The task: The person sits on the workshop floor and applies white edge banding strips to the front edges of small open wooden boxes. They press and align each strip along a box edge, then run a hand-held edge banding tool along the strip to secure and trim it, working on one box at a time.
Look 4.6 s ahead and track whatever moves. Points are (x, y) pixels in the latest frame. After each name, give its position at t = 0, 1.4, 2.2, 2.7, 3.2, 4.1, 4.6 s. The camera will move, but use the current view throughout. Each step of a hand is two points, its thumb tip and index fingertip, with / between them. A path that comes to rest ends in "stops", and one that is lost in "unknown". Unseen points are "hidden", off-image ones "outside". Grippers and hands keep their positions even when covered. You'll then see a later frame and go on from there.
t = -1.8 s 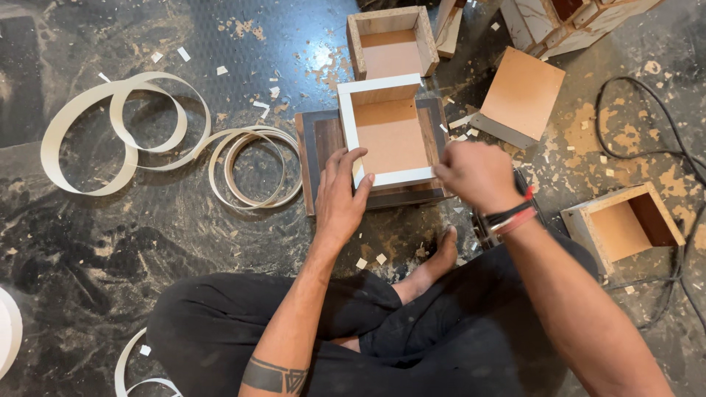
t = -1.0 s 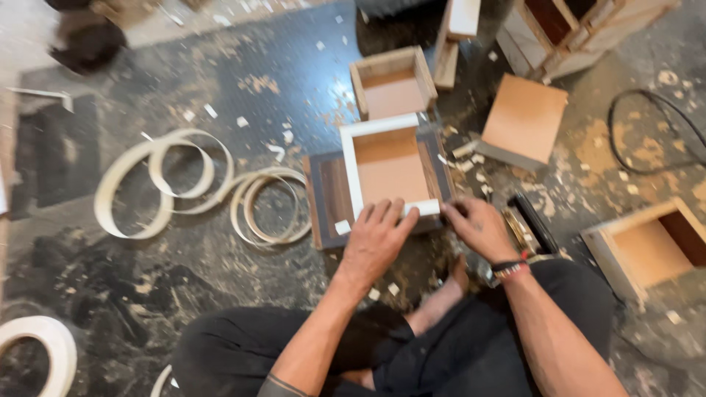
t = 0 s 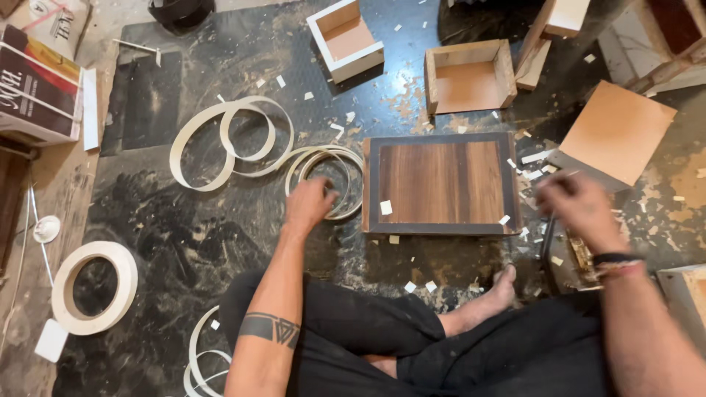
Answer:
small open wooden box with raw chipboard edges: (612, 136) (642, 119) (459, 175) (439, 172) (436, 169) stops
left hand: (343, 191)/(334, 179) (360, 177)/(354, 169) (347, 193)/(341, 182) (369, 196)/(366, 180) (401, 220)/(404, 198) (399, 207)/(396, 194) (401, 209)/(399, 196)
right hand: (541, 182)/(538, 184) (623, 118)/(651, 109) (473, 221)/(477, 189) (461, 219)/(453, 188) (461, 220)/(461, 196) (464, 206)/(461, 187) (465, 206)/(460, 186)

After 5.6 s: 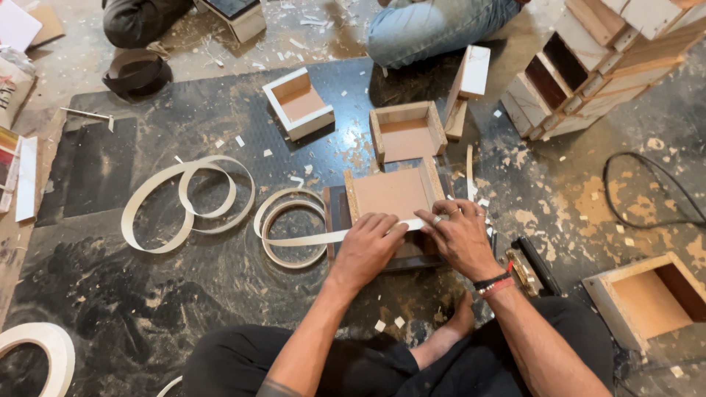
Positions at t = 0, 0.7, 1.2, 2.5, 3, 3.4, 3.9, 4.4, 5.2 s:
small open wooden box with raw chipboard edges: (394, 198) (398, 200) (397, 202) (374, 207) (382, 206) (375, 204) stops
metal clothes iron with black handle: (524, 270) (518, 272) (516, 241) (411, 232) (462, 224) (415, 226) (386, 235) (371, 240) (365, 243)
left hand: (399, 242)/(402, 226) (407, 236)/(405, 231) (405, 237)/(405, 231) (371, 242)/(370, 235) (371, 244)/(369, 238) (369, 243)/(368, 234) (347, 239)/(344, 237) (347, 239)/(345, 239) (340, 250)/(344, 238)
right hand: (424, 228)/(417, 211) (512, 253)/(530, 264) (520, 217)/(531, 206) (402, 204)/(417, 186) (459, 188)/(476, 172) (405, 199)/(424, 184) (373, 206)/(390, 193) (363, 211)/(377, 189) (361, 213)/(372, 190)

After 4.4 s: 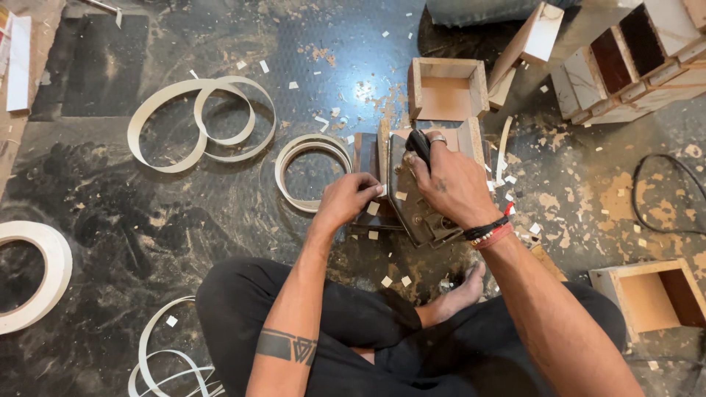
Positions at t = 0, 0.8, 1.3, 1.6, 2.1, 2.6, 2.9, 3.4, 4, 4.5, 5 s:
small open wooden box with raw chipboard edges: (425, 154) (425, 154) (425, 154) (425, 154) (432, 159) (445, 151) (433, 156) (443, 163) (452, 152) (443, 148) (434, 140)
metal clothes iron with black handle: (421, 190) (416, 192) (420, 195) (444, 194) (476, 193) (415, 189) (454, 192) (535, 207) (543, 251) (547, 231) (547, 231)
left hand: (384, 186)/(379, 186) (379, 195)/(386, 184) (355, 192)/(356, 183) (379, 197)/(377, 183) (397, 200)/(388, 193) (351, 171)/(354, 157) (400, 200)/(396, 184) (402, 205)/(399, 196) (431, 194)/(436, 177) (420, 191)/(427, 176) (416, 180)/(421, 165)
right hand: (415, 158)/(432, 137) (412, 160)/(426, 138) (411, 166)/(422, 147) (435, 163)/(452, 159) (472, 158)/(488, 156) (405, 160)/(425, 152) (448, 165)/(467, 159) (547, 176)/(560, 170) (544, 222)/(560, 225) (440, 158)/(442, 158) (443, 143)/(449, 115)

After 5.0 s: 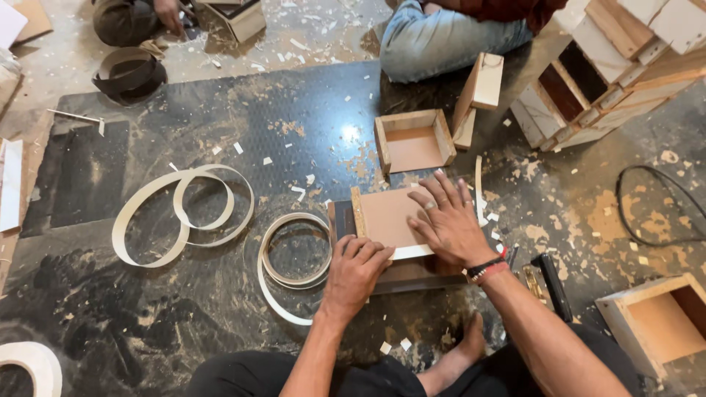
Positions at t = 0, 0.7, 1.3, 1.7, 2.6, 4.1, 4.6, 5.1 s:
small open wooden box with raw chipboard edges: (399, 218) (401, 221) (402, 222) (404, 223) (401, 223) (409, 231) stops
left hand: (388, 264)/(390, 249) (393, 274)/(390, 234) (389, 272)/(386, 232) (422, 272)/(429, 232) (380, 277)/(380, 236) (388, 279)/(386, 239) (395, 283)/(391, 242) (388, 280)/(388, 243)
right hand: (409, 219)/(411, 190) (414, 216)/(414, 187) (402, 246)/(400, 207) (433, 231)/(436, 198) (380, 258)/(375, 221) (486, 233)/(508, 179) (399, 251)/(398, 210) (446, 220)/(457, 185)

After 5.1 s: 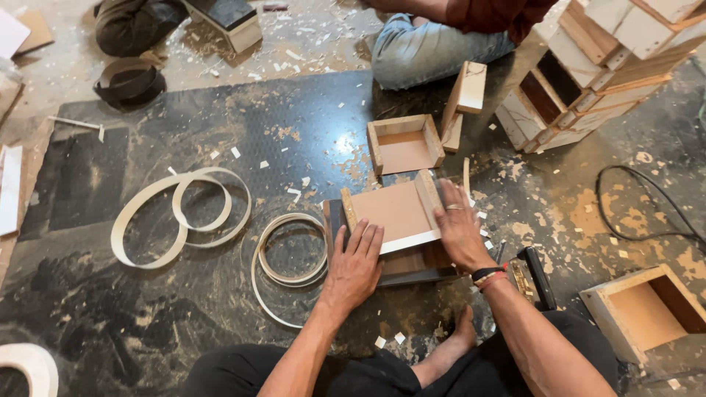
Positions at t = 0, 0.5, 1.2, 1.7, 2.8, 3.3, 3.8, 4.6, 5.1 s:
left hand: (378, 264)/(378, 228) (382, 265)/(381, 229) (383, 257)/(380, 223) (382, 263)/(378, 229) (383, 266)/(378, 230) (381, 267)/(378, 233) (370, 263)/(378, 225) (345, 255)/(350, 240) (329, 314)/(328, 313)
right hand: (431, 203)/(442, 171) (496, 167)/(524, 102) (425, 191)/(436, 155) (454, 227)/(451, 228) (451, 229)/(458, 225) (447, 230)/(452, 234) (462, 236)/(455, 225) (443, 261)/(444, 229) (439, 257)/(434, 240)

